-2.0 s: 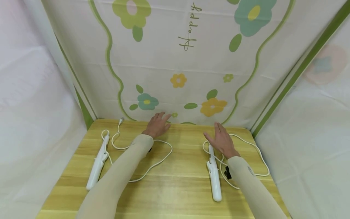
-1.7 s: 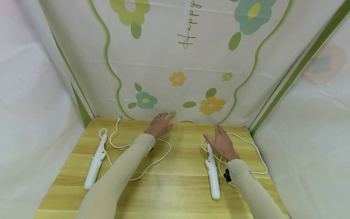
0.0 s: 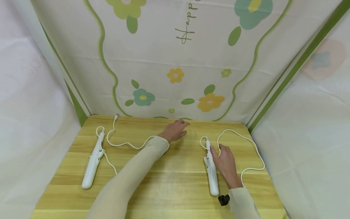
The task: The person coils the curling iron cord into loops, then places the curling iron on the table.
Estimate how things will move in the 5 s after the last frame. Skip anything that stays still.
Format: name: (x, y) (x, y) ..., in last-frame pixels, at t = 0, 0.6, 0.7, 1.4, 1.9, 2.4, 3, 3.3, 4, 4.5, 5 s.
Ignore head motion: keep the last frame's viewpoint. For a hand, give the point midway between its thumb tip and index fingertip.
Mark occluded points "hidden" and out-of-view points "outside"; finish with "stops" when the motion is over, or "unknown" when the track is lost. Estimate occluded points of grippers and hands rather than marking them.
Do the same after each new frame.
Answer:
white curling iron with cord: (211, 166) (211, 166) (211, 166) (211, 166) (210, 161) (209, 161) (207, 159) (206, 159) (204, 157) (201, 156) (196, 154)
left hand: (188, 129) (192, 131) (193, 132) (198, 135) (201, 138) (202, 139) (200, 141) (197, 142) (187, 147) (181, 147) (173, 147)
right hand: (216, 146) (216, 157) (216, 159) (214, 170) (211, 176) (212, 178) (213, 177) (213, 175) (215, 168) (213, 164) (207, 160)

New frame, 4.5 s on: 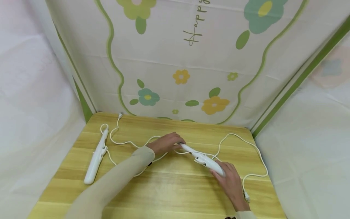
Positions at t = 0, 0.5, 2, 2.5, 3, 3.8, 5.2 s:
white curling iron with cord: (203, 159) (198, 156) (189, 160) (189, 164) (189, 166) (192, 163) (199, 158)
left hand: (183, 148) (175, 148) (161, 155) (183, 159) (178, 151) (141, 136) (151, 159)
right hand: (214, 168) (209, 163) (204, 165) (203, 168) (203, 170) (209, 168) (218, 164)

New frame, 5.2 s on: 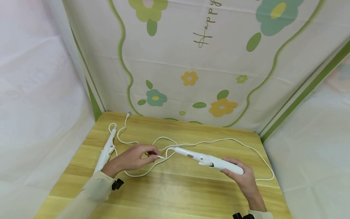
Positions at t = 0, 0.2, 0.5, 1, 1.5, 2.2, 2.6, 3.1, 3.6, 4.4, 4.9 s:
white curling iron with cord: (207, 160) (205, 164) (207, 165) (206, 158) (208, 152) (205, 160) (204, 164) (206, 158) (209, 154) (206, 160) (206, 165)
left hand: (159, 159) (163, 156) (172, 153) (172, 151) (173, 158) (171, 147) (174, 149) (175, 154) (177, 159) (181, 154) (182, 149)
right hand: (225, 167) (223, 169) (225, 171) (225, 165) (225, 159) (222, 166) (222, 168) (224, 164) (226, 161) (223, 165) (223, 169)

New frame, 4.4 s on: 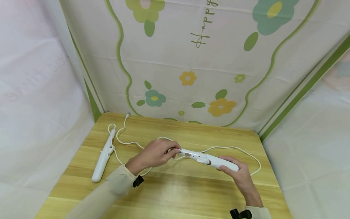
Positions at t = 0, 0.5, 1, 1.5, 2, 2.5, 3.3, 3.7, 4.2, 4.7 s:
white curling iron with cord: (205, 159) (204, 164) (208, 158) (208, 153) (212, 149) (206, 156) (205, 162) (205, 157) (208, 153) (214, 150)
left hand: (180, 154) (180, 149) (179, 150) (184, 154) (182, 156) (178, 146) (182, 151) (183, 156) (184, 157) (185, 160)
right hand: (222, 164) (222, 168) (225, 164) (224, 160) (228, 157) (223, 162) (223, 166) (223, 163) (225, 160) (230, 158)

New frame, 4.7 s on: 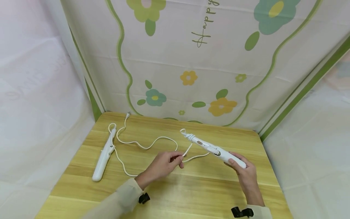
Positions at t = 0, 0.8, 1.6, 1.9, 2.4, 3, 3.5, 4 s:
white curling iron with cord: (215, 150) (205, 160) (205, 153) (205, 151) (207, 149) (203, 152) (203, 157) (201, 158)
left hand: (185, 159) (184, 142) (181, 153) (182, 158) (179, 156) (178, 143) (182, 144) (183, 143)
right hand: (231, 158) (223, 164) (223, 159) (223, 156) (224, 155) (221, 156) (222, 160) (220, 161)

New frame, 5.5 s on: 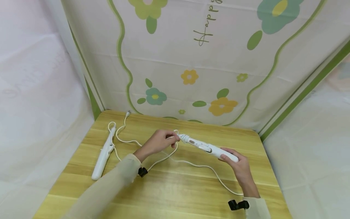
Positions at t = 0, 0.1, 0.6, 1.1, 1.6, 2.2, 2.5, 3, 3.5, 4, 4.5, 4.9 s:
white curling iron with cord: (208, 148) (206, 148) (200, 157) (202, 156) (202, 152) (205, 150) (205, 151) (201, 159) (204, 159) (204, 154) (205, 149) (211, 144)
left hand: (179, 142) (179, 139) (181, 140) (181, 147) (182, 157) (180, 154) (180, 151) (183, 148) (185, 148) (184, 152) (185, 155) (186, 152)
right hand: (223, 154) (221, 154) (218, 160) (220, 160) (220, 157) (222, 155) (222, 157) (219, 161) (223, 162) (222, 158) (222, 155) (226, 152)

